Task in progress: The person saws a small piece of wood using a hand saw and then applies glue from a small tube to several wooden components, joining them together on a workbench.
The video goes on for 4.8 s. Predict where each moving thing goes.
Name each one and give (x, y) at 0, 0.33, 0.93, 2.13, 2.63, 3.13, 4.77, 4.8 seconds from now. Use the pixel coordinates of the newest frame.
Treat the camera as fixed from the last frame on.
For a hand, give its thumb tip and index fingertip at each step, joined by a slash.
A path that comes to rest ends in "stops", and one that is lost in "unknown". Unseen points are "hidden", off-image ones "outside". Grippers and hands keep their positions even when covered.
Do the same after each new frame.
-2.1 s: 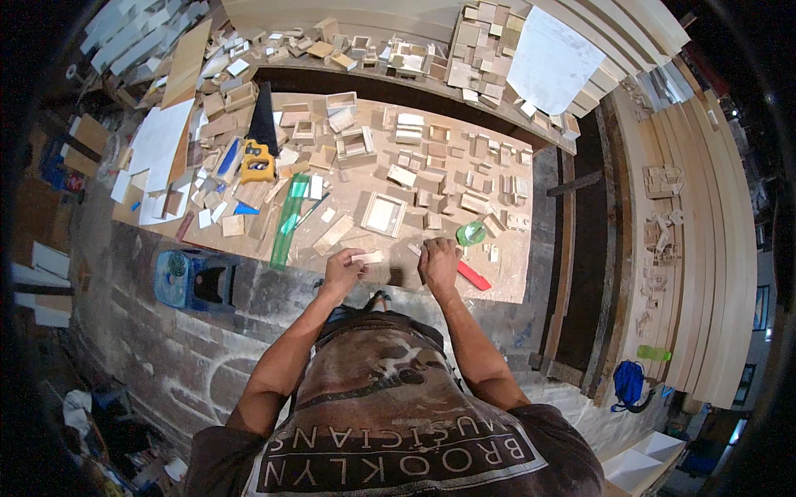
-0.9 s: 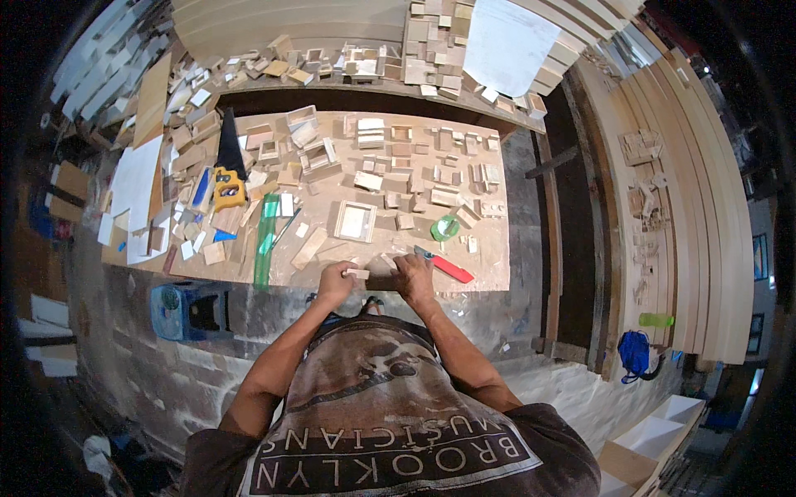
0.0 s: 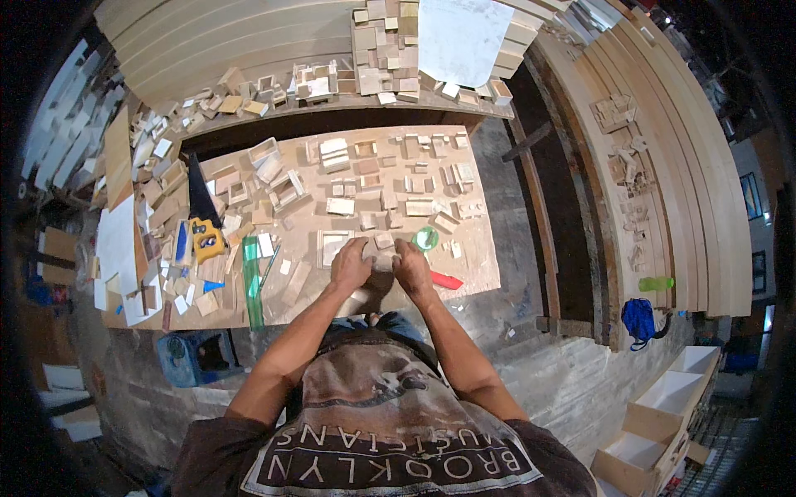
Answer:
small wooden box assembly: (384, 241) (383, 242) (378, 244) (376, 244) (369, 234) hidden (354, 228) (354, 227)
left hand: (372, 258)/(365, 240) (373, 256)/(368, 237) (376, 254)/(370, 240) (372, 254)/(371, 239) (359, 244)/(357, 236) (359, 255)/(370, 226) (345, 231)/(344, 217) (344, 231)/(344, 217)
right hand: (396, 258)/(398, 241) (393, 255)/(396, 241) (390, 252)/(386, 238) (382, 251)/(380, 238) (396, 262)/(396, 241) (406, 275)/(408, 264) (367, 237)/(365, 218) (366, 238)/(363, 219)

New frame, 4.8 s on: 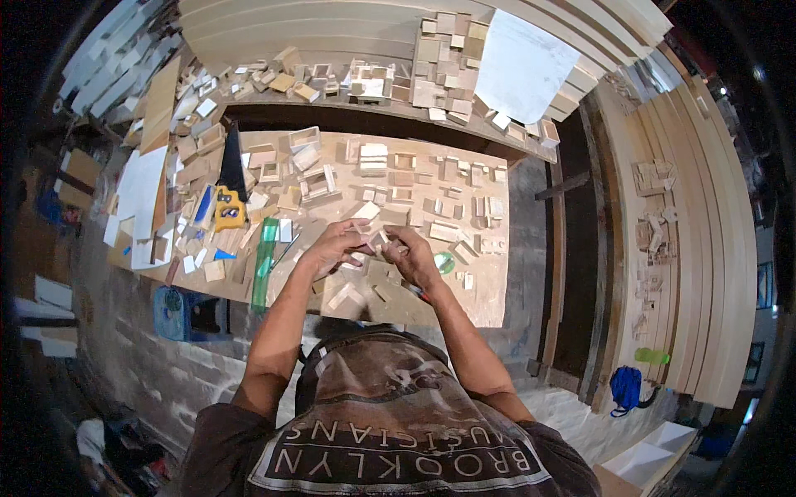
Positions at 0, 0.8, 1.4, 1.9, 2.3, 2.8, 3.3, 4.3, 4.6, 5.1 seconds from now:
small wooden box assembly: (377, 237) (367, 246) (365, 248) (365, 248) (368, 224) (390, 228) (386, 230) stops
left hand: (366, 239)/(369, 224) (362, 251)/(369, 232) (360, 260)/(367, 237) (361, 260)/(369, 234) (370, 237)/(369, 211) (382, 230)/(387, 216) (375, 235)/(386, 220) (380, 272)/(384, 246) (383, 267)/(392, 242) (383, 266)/(395, 247)
right hand: (386, 250)/(388, 231) (384, 266)/(376, 246) (383, 272)/(372, 255) (383, 272)/(373, 253) (409, 268)/(412, 239) (427, 289)/(433, 268) (427, 288)/(431, 267) (411, 277)/(414, 261) (404, 265)/(405, 257) (407, 262)/(407, 264)

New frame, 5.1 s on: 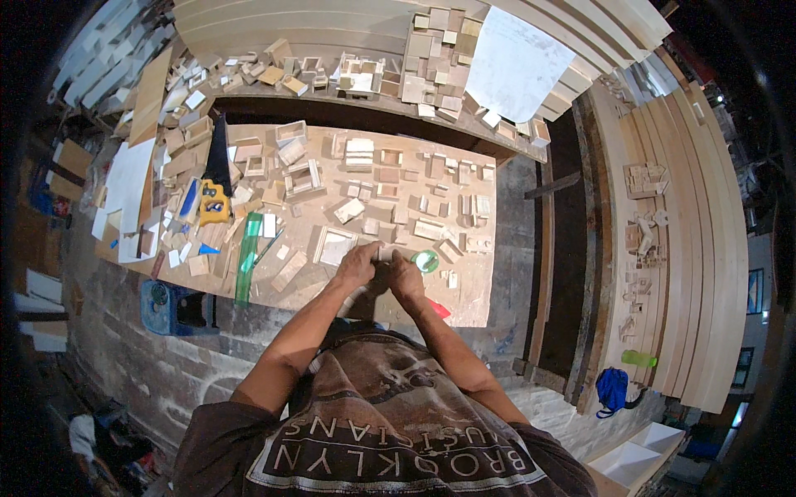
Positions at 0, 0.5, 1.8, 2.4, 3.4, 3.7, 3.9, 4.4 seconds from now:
flat wooden strip: (323, 292) (323, 292) (323, 292) hidden (344, 298) (339, 295) (337, 293) (329, 287)
small flat wood piece: (386, 253) (384, 253) (379, 257) (368, 250) hidden hidden hidden (345, 295)
left hand: (367, 263)/(379, 244) (369, 261)/(379, 240) (369, 264)/(369, 254) (361, 253)/(357, 242) (336, 303)/(335, 284) (326, 297)/(323, 281) (313, 291)/(310, 281) (343, 295)/(340, 291)
right hand: (391, 259)/(391, 261) (389, 266)/(393, 259) (381, 266)/(388, 259) (370, 258)/(378, 247) (367, 297)/(365, 283) (360, 296)/(363, 289) (348, 299)/(351, 292) (351, 300)/(349, 299)

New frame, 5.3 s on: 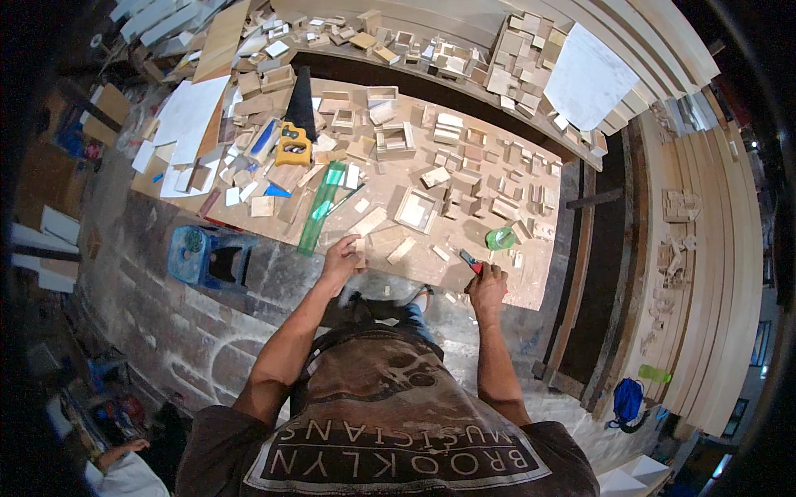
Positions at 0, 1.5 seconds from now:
small flat wood piece: (359, 252) (296, 239)
left hand: (361, 255)/(360, 236) (292, 239)/(297, 223)
right hand: (479, 276)/(484, 263) (344, 215)/(341, 210)

